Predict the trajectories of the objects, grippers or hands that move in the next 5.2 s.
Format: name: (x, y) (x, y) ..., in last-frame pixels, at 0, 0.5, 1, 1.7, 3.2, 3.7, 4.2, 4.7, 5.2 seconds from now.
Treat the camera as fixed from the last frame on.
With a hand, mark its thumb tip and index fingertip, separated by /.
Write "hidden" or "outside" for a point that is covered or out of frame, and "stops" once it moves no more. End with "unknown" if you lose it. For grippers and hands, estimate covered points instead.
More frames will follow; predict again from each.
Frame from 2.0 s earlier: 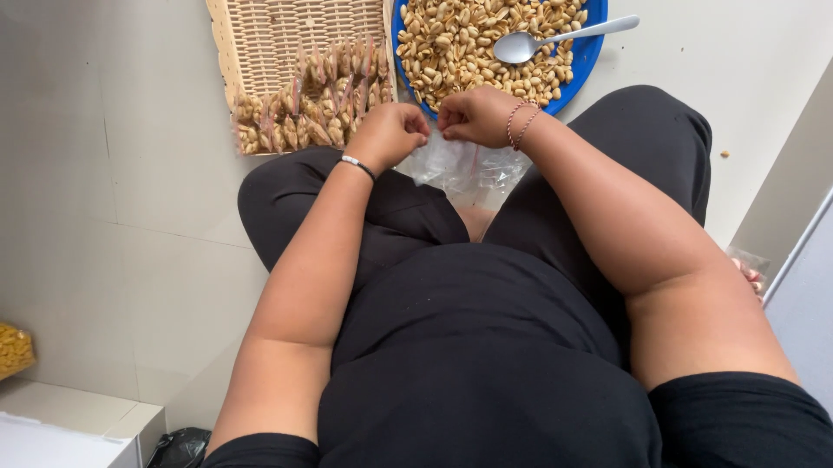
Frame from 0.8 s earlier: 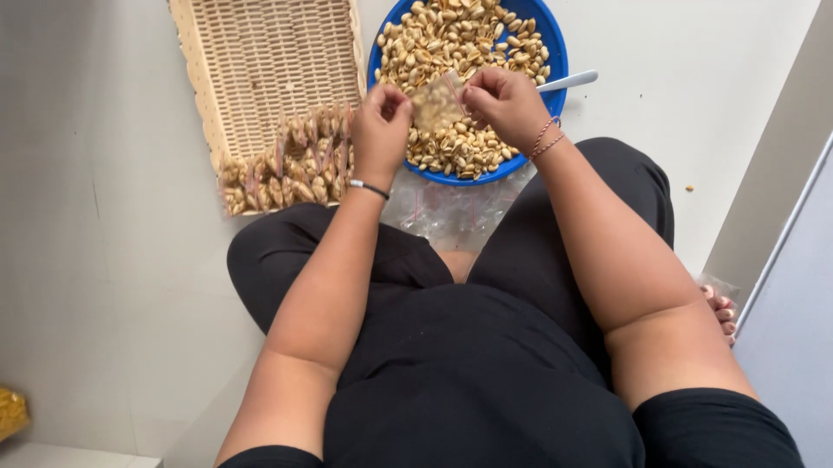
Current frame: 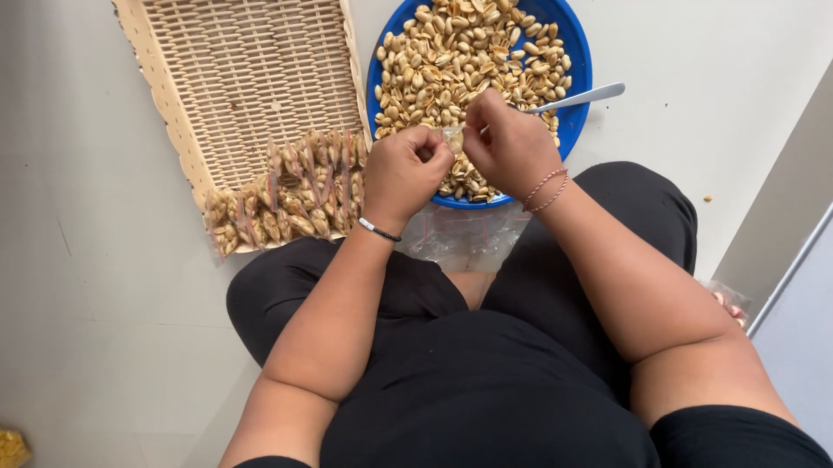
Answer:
small clear zip bag: (453, 138) (447, 147) (436, 141) (425, 136) (410, 130) (432, 126) (430, 128) (431, 130) (449, 131)
metal spoon: (549, 107) (549, 107) (549, 107) (540, 109) (583, 64) (538, 99) (552, 83) (534, 92) (515, 128)
left hand: (446, 150)/(443, 162) (463, 159)/(452, 101) (462, 143)/(445, 99) (450, 143)/(438, 97) (436, 140)/(421, 96) (448, 146)/(435, 99) (441, 141)/(432, 101) (442, 138)/(433, 102) (463, 146)/(451, 103)
right hand: (464, 135)/(474, 124) (472, 135)/(454, 132) (449, 150)/(440, 136) (595, 102)/(606, 90) (619, 54)/(618, 51) (567, 71)/(554, 81) (615, 43)/(588, 57) (588, 56)/(569, 66) (532, 112)/(534, 110)

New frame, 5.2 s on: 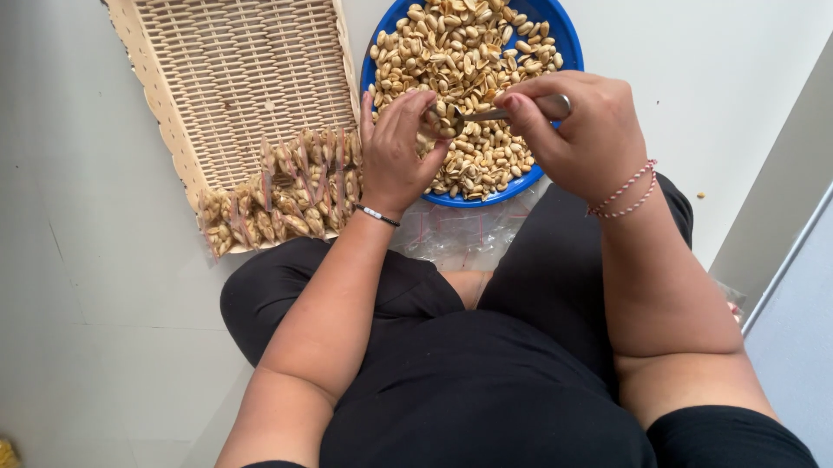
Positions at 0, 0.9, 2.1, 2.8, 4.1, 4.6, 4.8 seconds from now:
small clear zip bag: (432, 122) (436, 124) (438, 130) (432, 141) (436, 130) stops
metal spoon: (492, 114) (530, 125) (502, 129) (477, 140) (536, 85) (526, 94) (534, 85)
right hand: (507, 97)/(509, 95) (563, 113)/(559, 116) (519, 120)/(521, 123) (494, 141)/(493, 143) (569, 51)/(559, 63) (564, 58)/(550, 74) (582, 43)/(563, 58)

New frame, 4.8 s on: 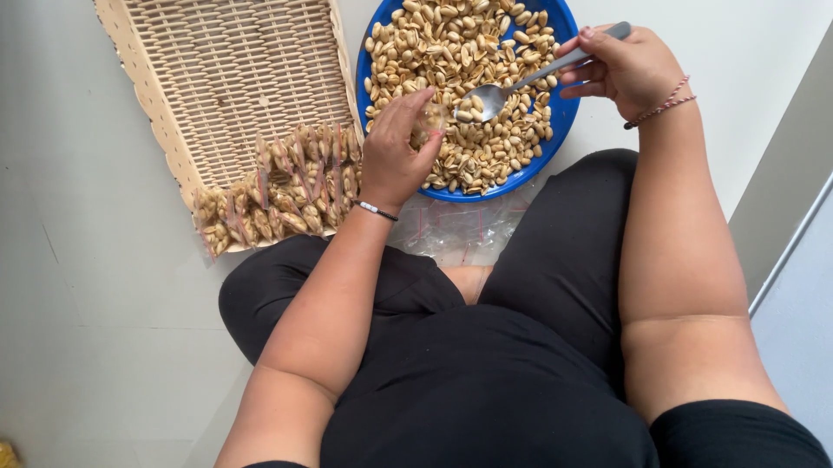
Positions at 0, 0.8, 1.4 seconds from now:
metal spoon: (534, 77) (495, 115) (526, 63)
right hand: (583, 33)/(563, 48) (515, 109)/(515, 109) (562, 34)/(551, 45)

